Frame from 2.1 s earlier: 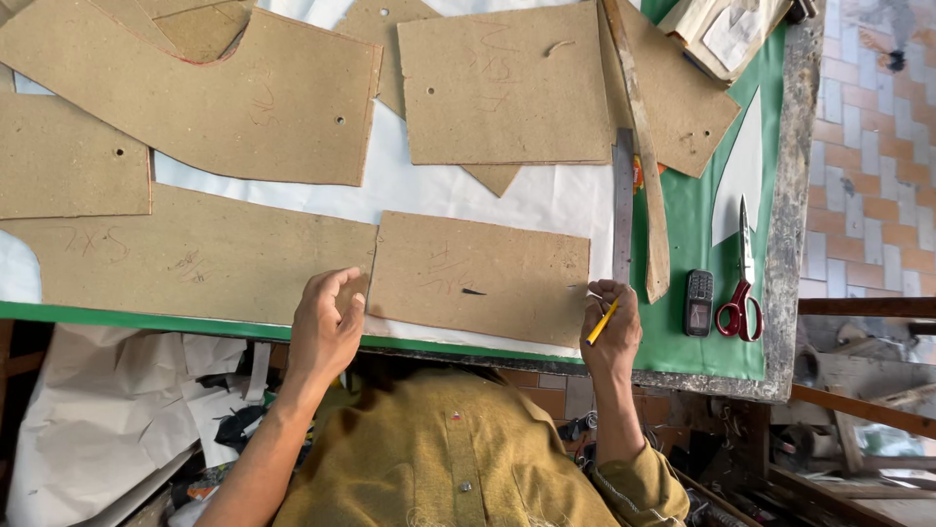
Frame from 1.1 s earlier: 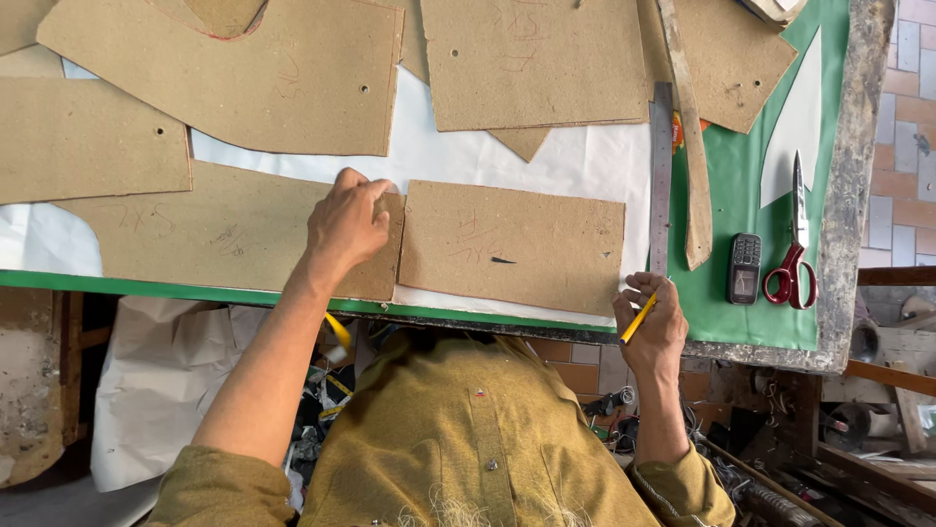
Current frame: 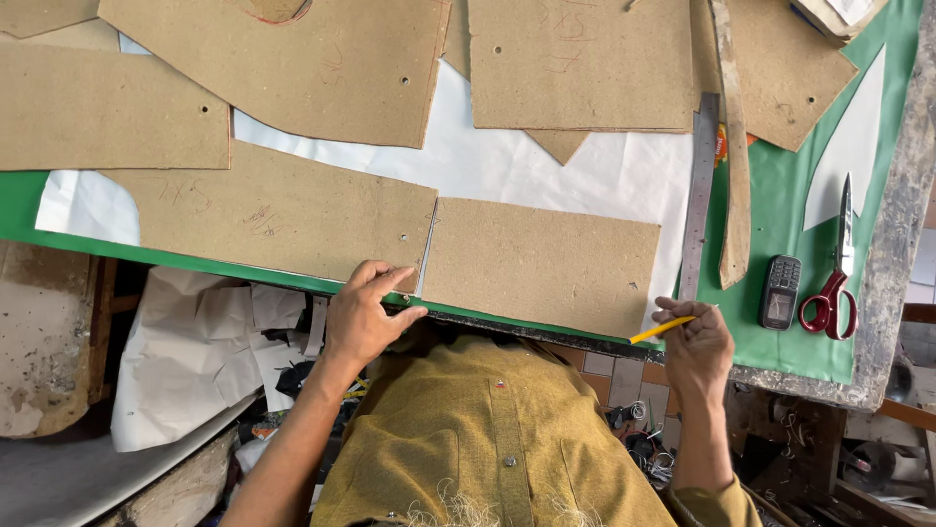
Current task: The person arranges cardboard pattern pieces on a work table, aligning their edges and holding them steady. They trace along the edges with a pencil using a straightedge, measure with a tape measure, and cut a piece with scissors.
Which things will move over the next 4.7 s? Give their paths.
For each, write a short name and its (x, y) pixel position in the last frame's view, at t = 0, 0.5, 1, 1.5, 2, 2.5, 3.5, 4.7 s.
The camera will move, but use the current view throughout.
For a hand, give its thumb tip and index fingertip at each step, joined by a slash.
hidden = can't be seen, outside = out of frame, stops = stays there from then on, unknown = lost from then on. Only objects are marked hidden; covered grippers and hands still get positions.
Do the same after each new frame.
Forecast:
small tapered cardboard pattern with black mark: (538, 268) (535, 264) (525, 265) (530, 265) (526, 265) (526, 264) (580, 263) (549, 268)
yellow pencil: (664, 328) (649, 333) (642, 325) (653, 312) (644, 305) (668, 314) (753, 302) (644, 331)
left hand: (417, 309)/(409, 272) (415, 300)/(410, 273) stops
right hand: (672, 322)/(672, 312) (652, 320)/(663, 317) (651, 315)/(660, 308) (650, 310)/(668, 301) (642, 297)/(657, 296) (669, 288)/(673, 302) (698, 314)/(706, 315) (640, 328)/(664, 296)

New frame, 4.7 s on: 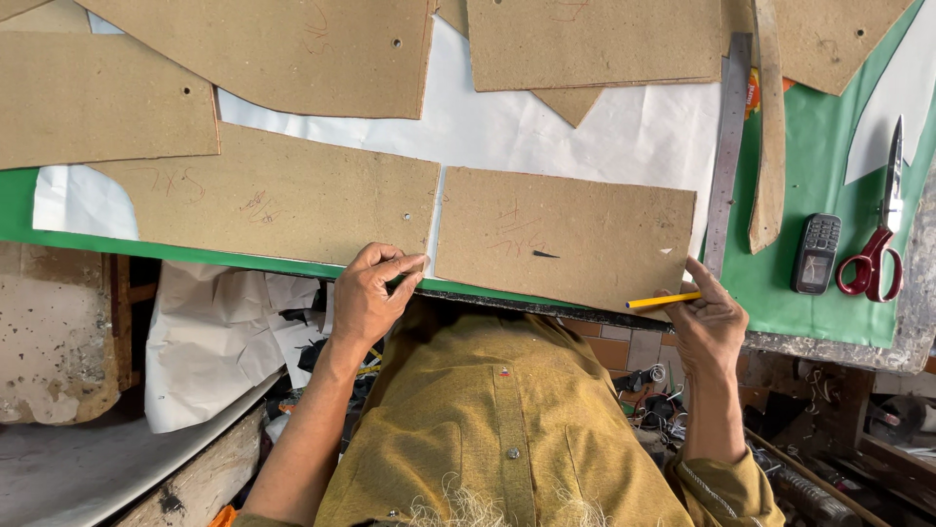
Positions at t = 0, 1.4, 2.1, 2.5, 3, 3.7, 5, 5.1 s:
small tapered cardboard pattern with black mark: (563, 239) (549, 240) (554, 237) (552, 239) (537, 235) (536, 233) (549, 234) (548, 235)
yellow pencil: (665, 300) (670, 303) (669, 303) (662, 298) (645, 311) (648, 312) stops
left hand: (421, 277)/(423, 260) (396, 261)/(415, 154) (406, 251)/(402, 155) (406, 256)/(416, 157) (397, 252)/(422, 147) (399, 256)/(426, 152) (415, 290)/(431, 172) (418, 291)/(431, 173)
right hand: (660, 297)/(686, 262) (657, 300)/(689, 277) (652, 303)/(680, 281) (645, 297)/(674, 281) (634, 317)/(659, 286) (637, 311)/(659, 288) stops

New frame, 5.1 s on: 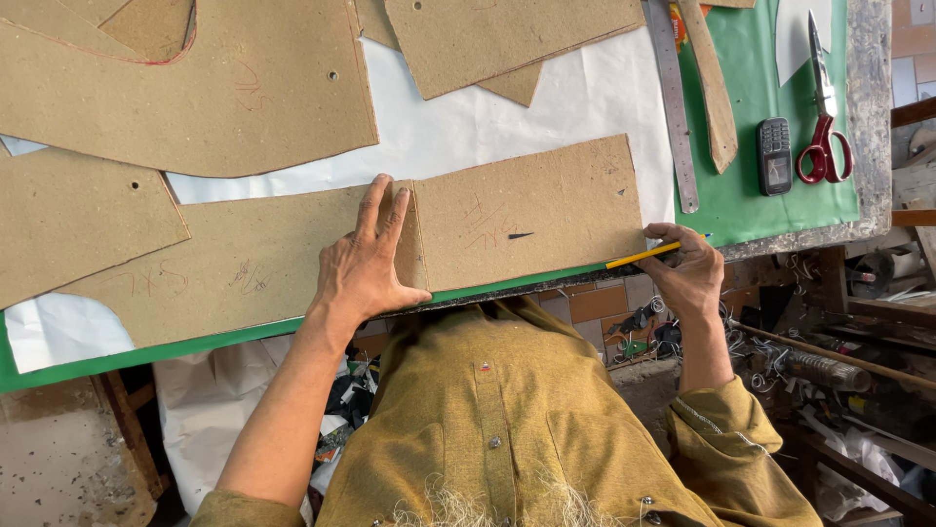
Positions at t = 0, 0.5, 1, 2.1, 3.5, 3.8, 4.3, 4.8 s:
long cardboard pattern with curved notch: (256, 263) (259, 260) (260, 259) (254, 261) (274, 257) stops
yellow pencil: (648, 253) (647, 252) (648, 250) (638, 239) (641, 201) (466, 197) (444, 183) (446, 177)
left hand: (426, 306)/(402, 191) (423, 301)/(406, 194) (427, 300)/(409, 195) (418, 221)/(404, 171) (268, 314)/(255, 311) (171, 331)/(128, 323) (182, 318)/(121, 315) (185, 315)/(126, 315)
right hand: (637, 260)/(650, 231) (637, 259)/(649, 228) (639, 258)/(651, 227) (638, 247)/(636, 210) (617, 198)/(641, 185) (451, 192)/(445, 170) (428, 182)/(428, 167) (427, 178)/(429, 163)

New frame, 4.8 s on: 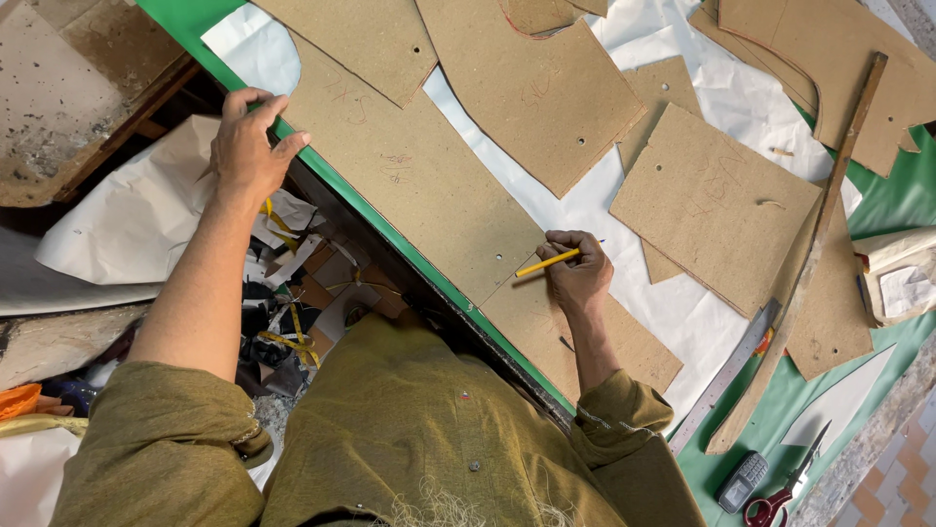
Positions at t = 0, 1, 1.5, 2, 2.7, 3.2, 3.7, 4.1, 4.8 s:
yellow pencil: (551, 261) (546, 260) (547, 261) (548, 261) (652, 453) (641, 490) (564, 360) (533, 319) (529, 369)
left hand: (317, 133)/(287, 88) (311, 131)/(283, 84) (310, 131)/(284, 86) (312, 132)/(286, 87) (345, 259)/(348, 242) (445, 333)/(445, 322) (477, 277)/(510, 245) (477, 284)/(522, 245) (470, 290)/(523, 247)
right hand: (541, 248)/(552, 241) (535, 247)/(547, 241) (538, 246)/(548, 239) (539, 246)/(549, 240) (659, 432)/(668, 429) (652, 463)/(654, 458) (550, 330)/(551, 323) (532, 286)/(534, 281) (532, 337)/(539, 333)

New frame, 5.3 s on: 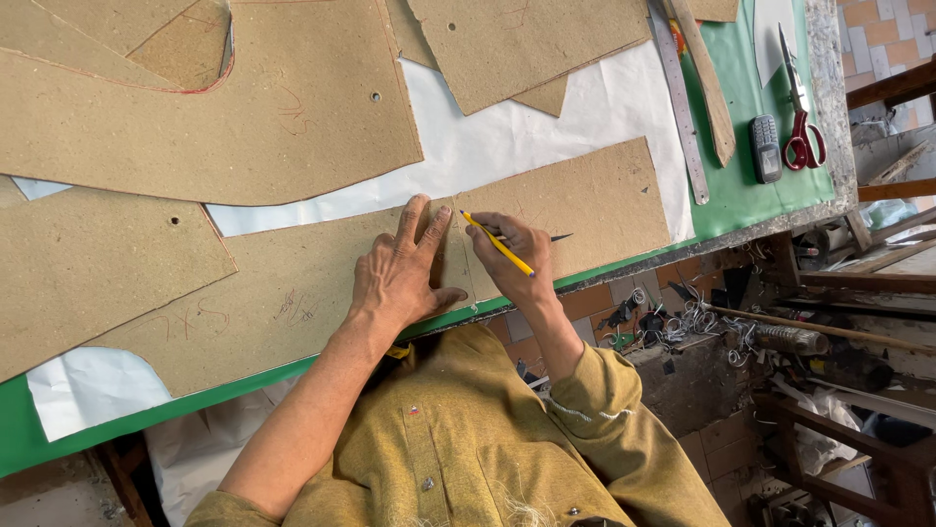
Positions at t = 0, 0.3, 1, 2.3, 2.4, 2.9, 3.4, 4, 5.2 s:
wide rectangular cardboard pattern: (526, 41) (526, 41) (526, 41) (526, 41) (526, 41) (526, 41) (526, 41) (526, 41) (534, 99)
yellow pencil: (497, 243) (492, 232) (538, 295) (496, 218) (503, 236) (521, 301) (574, 254) (628, 214) (650, 142)
left hand: (461, 304)/(444, 214) (461, 304)/(443, 212) (463, 302)/(444, 211) (457, 302)/(442, 211) (457, 301)/(444, 211) (460, 302)/(443, 209) (436, 321)/(425, 224) (474, 318)/(459, 315) (401, 212)/(408, 184)
right hand: (472, 230)/(475, 217) (466, 219)/(468, 206) (503, 275)/(497, 270) (469, 209)/(468, 207) (469, 218)/(467, 212) (494, 288)/(489, 285) (565, 237)/(572, 218) (620, 203)/(621, 179) (627, 141)/(624, 120)

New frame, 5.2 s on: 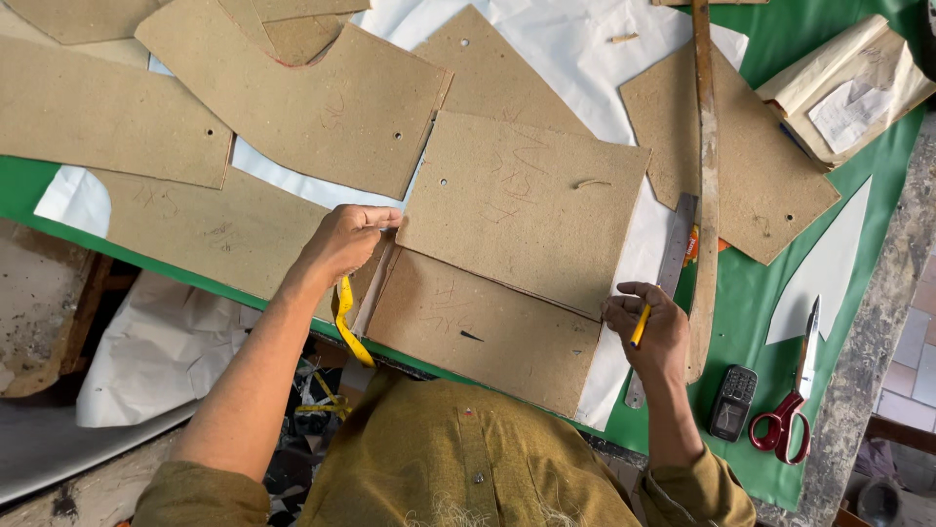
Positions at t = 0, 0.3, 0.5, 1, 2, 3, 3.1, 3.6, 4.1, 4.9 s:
small tapered cardboard pattern with black mark: (486, 331) (486, 331) (486, 331) (486, 331) (486, 331) (494, 329) (485, 336) (298, 238) (330, 251) (344, 278)
wide rectangular cardboard pattern: (522, 212) (521, 210) (518, 208) (519, 214) (620, 181) stops
yellow pencil: (641, 324) (639, 317) (635, 318) (647, 316) (665, 325) (637, 208) stops
red-handled scissors: (796, 392) (796, 392) (796, 392) (796, 392) (796, 392) (812, 363) (791, 387) (790, 387) (573, 388) (583, 400)
left hand: (374, 231)/(399, 216) (375, 231)/(400, 216) (375, 231)/(400, 218) (388, 233)/(410, 223) (359, 267)/(366, 256) (450, 323)/(457, 247) (450, 323)/(446, 272) (339, 291)/(331, 288) (428, 296)/(412, 340) (455, 328)/(433, 366)
right hand: (609, 305)/(622, 287) (603, 308)/(621, 290) (603, 304)/(620, 287) (613, 308)/(629, 288) (643, 300)/(648, 286) (771, 366)/(778, 365) (767, 410)/(794, 414) (774, 405)/(769, 406) (583, 455)/(555, 417) (559, 455)/(549, 388)

